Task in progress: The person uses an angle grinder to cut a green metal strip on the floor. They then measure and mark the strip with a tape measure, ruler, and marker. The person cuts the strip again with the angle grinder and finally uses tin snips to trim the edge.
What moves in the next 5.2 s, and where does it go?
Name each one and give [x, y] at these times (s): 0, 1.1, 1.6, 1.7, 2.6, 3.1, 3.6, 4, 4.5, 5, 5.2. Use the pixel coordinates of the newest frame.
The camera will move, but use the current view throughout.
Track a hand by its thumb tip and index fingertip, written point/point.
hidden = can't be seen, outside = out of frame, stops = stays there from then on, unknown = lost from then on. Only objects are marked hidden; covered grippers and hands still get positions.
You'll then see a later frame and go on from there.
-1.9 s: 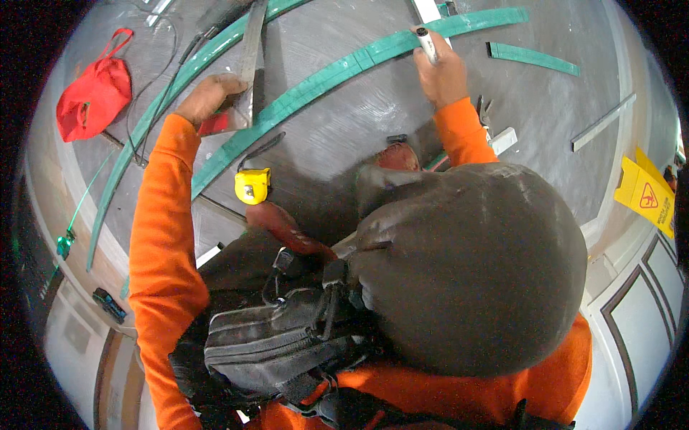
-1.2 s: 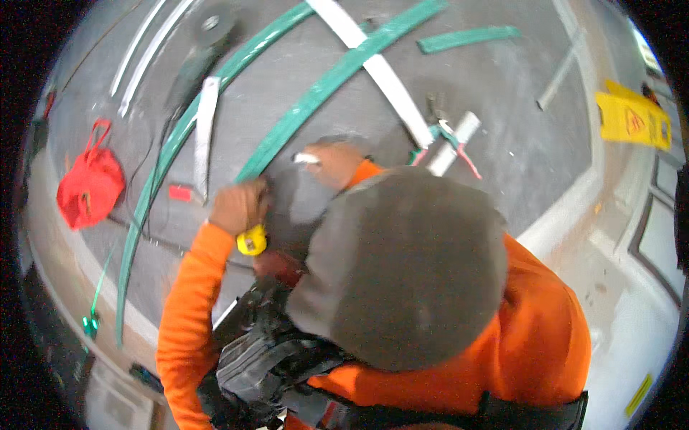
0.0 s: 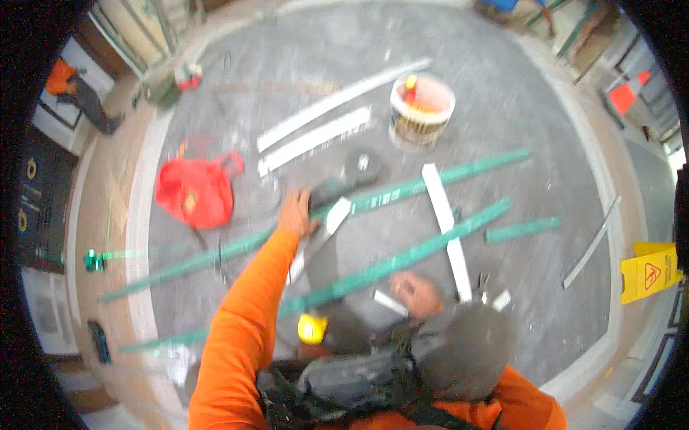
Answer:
long green metal strip: [307, 299] [354, 279] [354, 267] [353, 266] [325, 283] stops
angle grinder: [339, 183] [478, 279] [456, 259] [451, 261] [466, 257] [454, 256] [468, 264] [471, 267] [467, 254] [458, 257] [458, 258]
left hand: [320, 218]/[310, 193] [381, 283]/[378, 262] [378, 266]/[376, 248] [378, 263]/[378, 246] [400, 288]/[395, 267] [442, 304]/[429, 288] [460, 306]/[439, 281] [465, 306]/[444, 280] [387, 270]/[375, 248] [382, 261]/[374, 251] [381, 261]/[374, 250]
right hand: [403, 285]/[399, 280] [474, 277]/[466, 275] [449, 270]/[444, 261] [444, 272]/[440, 261] [457, 267]/[460, 262] [455, 262]/[437, 260] [487, 267]/[462, 255] [488, 266]/[462, 259] [459, 265]/[463, 257] [451, 275]/[465, 259] [452, 277]/[464, 260]

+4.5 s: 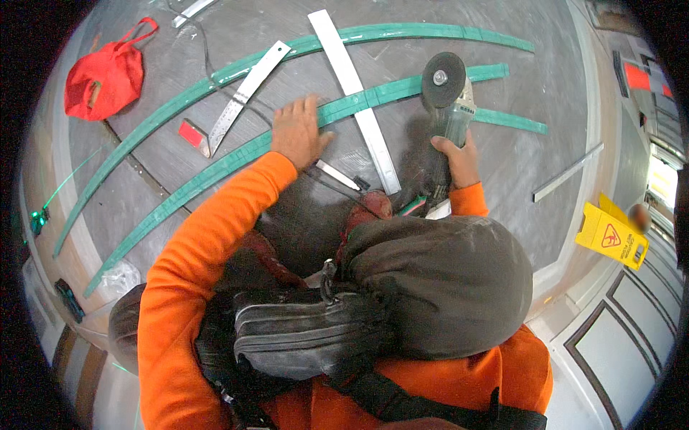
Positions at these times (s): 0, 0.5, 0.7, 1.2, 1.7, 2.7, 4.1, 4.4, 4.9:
long green metal strip: [250, 150] [247, 144] [247, 146] [246, 145] [247, 144] [222, 160] [242, 151] stops
angle grinder: [450, 127] [436, 127] [436, 128] [433, 129] [432, 128] [431, 118] [426, 120] [436, 124] [426, 124]
left hand: [336, 129]/[322, 98] [331, 116]/[320, 102] [329, 116]/[320, 101] [329, 116]/[321, 99] [331, 116]/[321, 99] [327, 115]/[321, 95] [320, 114]/[316, 100] [324, 117]/[315, 99] [319, 121]/[312, 105]
right hand: [437, 138]/[441, 128] [423, 147]/[442, 131] [424, 151]/[441, 131] [420, 151]/[438, 130] [421, 148]/[433, 125] [416, 134]/[434, 115] [411, 140]/[430, 112] [418, 144]/[438, 124] [412, 149]/[432, 128]

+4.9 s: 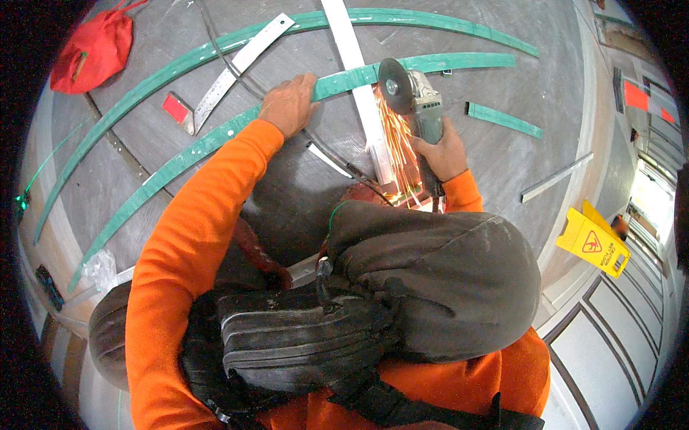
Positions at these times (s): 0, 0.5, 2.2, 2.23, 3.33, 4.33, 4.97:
long green metal strip: [234, 126] [234, 126] [229, 131] [229, 130] [191, 124] [151, 152] [151, 152]
short green metal strip: hidden hidden [452, 60] [452, 60] [452, 60] [452, 60] [143, 53]
angle grinder: [427, 116] [426, 113] [426, 104] [427, 104] [422, 117] [463, 173] [479, 90]
left hand: [315, 102]/[309, 84] [317, 103]/[312, 82] [314, 100]/[310, 86] [312, 99]/[309, 86] [280, 81]/[278, 53] [413, 87]/[410, 70] [186, 125]/[193, 91]
right hand: [411, 140]/[433, 120] [410, 135]/[427, 111] [409, 127]/[427, 109] [409, 126]/[428, 109] [411, 129]/[418, 124] [487, 166]/[469, 158] [482, 85]/[484, 63]

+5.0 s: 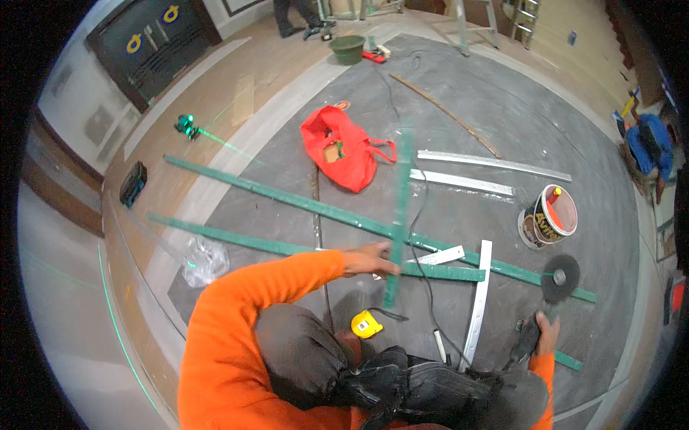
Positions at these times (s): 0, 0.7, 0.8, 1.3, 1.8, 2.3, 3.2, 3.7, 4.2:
short green metal strip: [401, 215] [316, 273] [314, 275] [307, 125] [350, 143] [359, 143] [361, 145] [360, 145] [354, 146]
angle grinder: [538, 320] [440, 286] [437, 286] [486, 233] [469, 256] [483, 263] [476, 264] [478, 262] [476, 258]
left hand: [396, 273]/[401, 256] [330, 280]/[326, 288] [333, 275]/[334, 282] [310, 124]/[322, 126] [334, 103]/[346, 116] [335, 103]/[347, 115] [337, 104]/[351, 112] [339, 106]/[352, 113] [326, 108]/[333, 111]
right hand: [540, 316]/[546, 304] [446, 298]/[459, 273] [446, 299]/[458, 273] [473, 247]/[482, 214] [465, 277]/[476, 235] [474, 282]/[491, 241] [470, 282]/[485, 239] [471, 281]/[486, 239] [472, 277]/[495, 230]

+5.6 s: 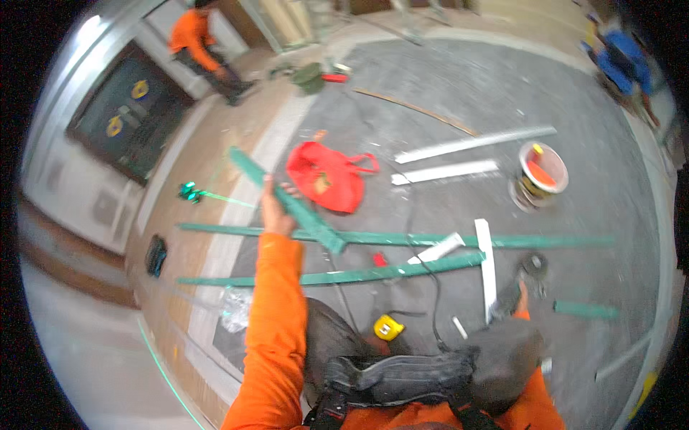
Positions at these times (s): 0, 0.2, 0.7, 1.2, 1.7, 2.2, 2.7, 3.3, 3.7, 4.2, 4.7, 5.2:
short green metal strip: [287, 200] [290, 207] [267, 217] [249, 208] [318, 195] [328, 192] [315, 183] [310, 184] [318, 183] stops
angle grinder: [515, 290] [512, 298] [539, 282] [492, 278] stops
tin snips with green and pink handles: hidden hidden [541, 353] [541, 353] [560, 336] [580, 317] [410, 265] [392, 267] [397, 269] stops
left hand: [268, 178]/[279, 186] [267, 184]/[279, 190] [273, 216]/[270, 201] [241, 182]/[248, 188] [295, 164]/[307, 172] [305, 154]/[322, 163] [273, 164]/[299, 162] [264, 163]/[290, 161] [268, 159]/[298, 154] [268, 153]/[297, 151] [262, 153]/[290, 151] [288, 142]/[295, 152]
right hand: [523, 281]/[511, 287] [526, 287]/[516, 292] [527, 316]/[525, 315] [521, 369]/[539, 370] [520, 362]/[539, 366] [575, 327]/[568, 329] [437, 302]/[433, 287] [437, 306]/[414, 283] [434, 304]/[414, 278] [430, 310]/[415, 286] [427, 309]/[414, 284] [427, 305]/[412, 282]

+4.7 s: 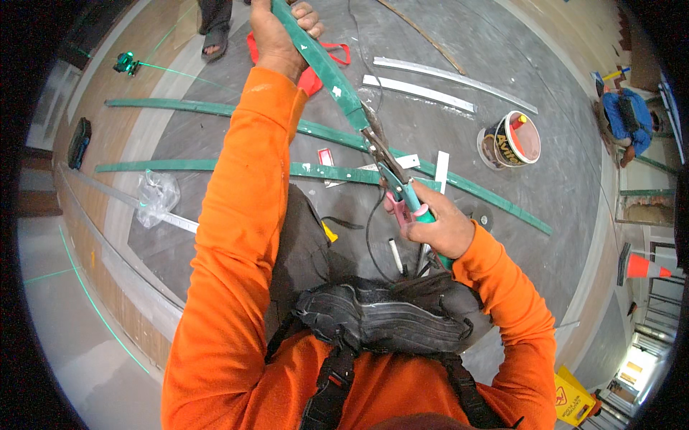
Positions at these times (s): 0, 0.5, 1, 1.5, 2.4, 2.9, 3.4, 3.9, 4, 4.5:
short green metal strip: [306, 45] [312, 46] [309, 43] [314, 46] [287, 35] [309, 41] [305, 44] [311, 44] stops
tin snips with green and pink handles: [398, 177] [402, 179] [400, 176] [399, 175] [416, 174] [415, 174] [406, 174] [413, 169] stops
right hand: [404, 231]/[391, 197] [406, 227]/[392, 195] [404, 222]/[394, 196] [406, 216]/[403, 198] [420, 223]/[405, 189] [420, 227]/[401, 188] [410, 219]/[400, 198] [418, 221]/[405, 185] [420, 222]/[401, 179] [419, 221]/[401, 188]

